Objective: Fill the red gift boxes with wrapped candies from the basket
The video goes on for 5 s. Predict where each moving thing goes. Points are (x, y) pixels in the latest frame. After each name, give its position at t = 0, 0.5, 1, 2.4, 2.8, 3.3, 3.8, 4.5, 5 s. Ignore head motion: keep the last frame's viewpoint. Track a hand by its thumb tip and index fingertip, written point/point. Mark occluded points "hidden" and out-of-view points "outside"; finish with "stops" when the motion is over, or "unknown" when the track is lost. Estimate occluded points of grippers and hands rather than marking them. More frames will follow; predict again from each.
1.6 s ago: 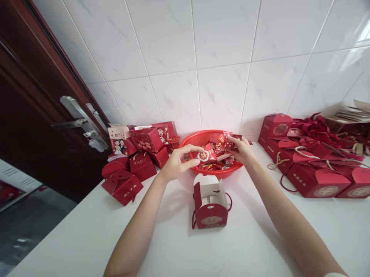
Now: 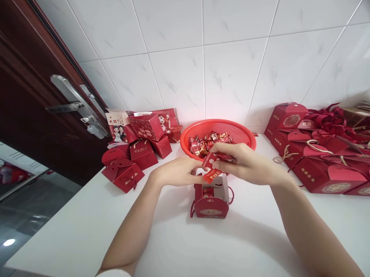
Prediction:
red gift box with cord handles: (211, 199) (216, 200) (217, 200) (216, 201) (216, 201) (220, 203) (227, 207) (229, 210) (247, 210)
bunch of red wrapped candies: (214, 165) (215, 181) (221, 178) (217, 201) (217, 201) hidden hidden hidden hidden
left hand: (210, 180)/(203, 182) (201, 178)/(204, 185) (215, 198)/(210, 189) (211, 218)/(213, 184) (208, 207)/(208, 180) (214, 213)/(216, 197) (220, 233)/(225, 218) (227, 209)/(224, 195) (248, 207)/(239, 200)
right hand: (214, 163)/(217, 166) (219, 178)/(224, 180) (219, 176)/(221, 181) (233, 188)/(236, 187) (239, 195)/(248, 195) (234, 202)/(229, 190) (239, 199)/(227, 200) (248, 181)/(251, 197) (269, 196)/(271, 189)

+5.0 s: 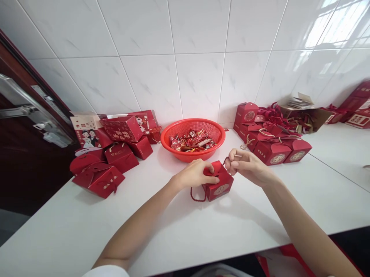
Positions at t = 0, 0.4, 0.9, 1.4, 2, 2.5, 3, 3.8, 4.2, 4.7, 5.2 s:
red gift box with cord handles: (217, 182) (219, 180) (323, 171) (319, 168) (310, 164) hidden hidden (306, 159) stops
red gift box with cord handles: (100, 180) (100, 180) (100, 180) (100, 180) (100, 180) (100, 180) (139, 182) (191, 184) (218, 177) (213, 178) (217, 180)
left hand: (220, 182)/(214, 179) (217, 158)/(218, 140) (204, 148)/(203, 141) (200, 149)/(198, 149) (199, 149)/(198, 149) (132, 117)/(133, 116) unknown
right hand: (229, 165)/(232, 163) (211, 164)/(221, 166) outside (330, 145)/(340, 145) (300, 148)/(314, 147) (240, 169)/(237, 163) (237, 174)/(234, 171) (218, 178)/(210, 169) (222, 169)/(216, 168) (227, 170)/(227, 168) (224, 172)/(218, 171)

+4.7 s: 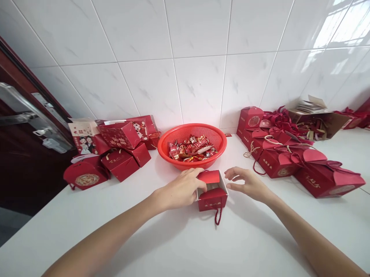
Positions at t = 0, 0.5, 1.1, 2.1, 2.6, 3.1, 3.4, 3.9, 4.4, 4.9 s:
red gift box with cord handles: (212, 192) (216, 195) (216, 196) (205, 188) stops
left hand: (193, 192)/(205, 196) (211, 210)/(218, 178) (206, 208)/(205, 168) (183, 147)/(183, 148) (201, 160)/(200, 148) (203, 160)/(204, 150) (202, 160)/(201, 152) (192, 142)/(194, 142) (196, 139)/(201, 132) (191, 140)/(196, 131)
right hand: (228, 184)/(228, 180) (224, 187)/(217, 185) (231, 197)/(230, 192) (215, 157)/(212, 158) (199, 134)/(199, 136) (201, 133)/(200, 135) (202, 132)/(202, 134) (205, 133)/(205, 133) (200, 139)/(201, 135) (205, 140)/(202, 139)

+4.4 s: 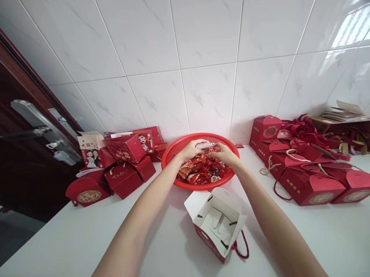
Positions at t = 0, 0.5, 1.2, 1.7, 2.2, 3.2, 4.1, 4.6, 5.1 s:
bunch of red and beige wrapped candies: (204, 145) (206, 147) (213, 142) (214, 144) (220, 142) (218, 144) (229, 140) stops
left hand: (205, 153)/(210, 145) (198, 154)/(204, 143) (211, 145)/(214, 144) (212, 149)/(213, 143) (203, 171)/(213, 162) (212, 151)/(211, 138) (200, 157)/(204, 154) (202, 166)/(207, 164) (202, 174)/(212, 172)
right hand: (209, 154)/(210, 148) (214, 154)/(212, 154) (219, 144)/(218, 141) (211, 145)/(213, 145) (214, 143)/(217, 143) (212, 147)/(215, 143) (219, 140)/(222, 140) (217, 141)/(222, 144) (216, 142)/(220, 144)

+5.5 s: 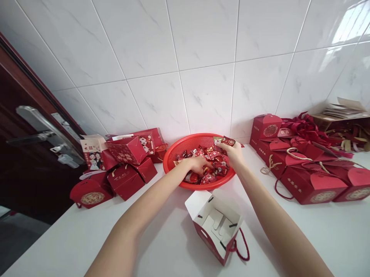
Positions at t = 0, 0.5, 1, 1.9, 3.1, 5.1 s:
bunch of red and beige wrapped candies: (225, 142) (225, 141) (224, 143) (223, 142) (229, 142) (210, 184)
left hand: (202, 177)/(212, 170) (208, 181)/(210, 175) (206, 174)/(210, 175) (205, 157)/(209, 155) (213, 179)/(219, 173) unknown
right hand: (215, 142)/(219, 144) (214, 144)/(217, 143) (214, 144)/(217, 143) (214, 143)/(217, 143) (220, 139)/(224, 140) (203, 205)/(204, 198)

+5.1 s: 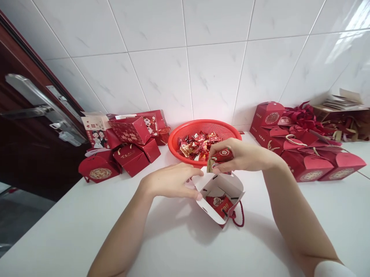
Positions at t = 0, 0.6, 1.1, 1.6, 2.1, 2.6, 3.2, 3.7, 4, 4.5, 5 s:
red gift box with cord handles: hidden hidden (220, 200) (221, 198) (222, 202) (220, 202) (221, 203) (221, 202) (221, 192) (232, 188) (229, 184)
bunch of red and beige wrapped candies: (220, 157) (219, 176) (222, 197) (222, 203) hidden hidden hidden hidden hidden hidden hidden
right hand: (214, 173)/(213, 170) (214, 183)/(214, 184) (217, 184)/(213, 182) (233, 182)/(223, 173) (233, 187)/(234, 173) (230, 196)/(230, 196) (250, 218)/(241, 216) (248, 187)/(242, 178) (247, 166)/(242, 163) (228, 178)/(236, 177) (231, 165)/(234, 170)

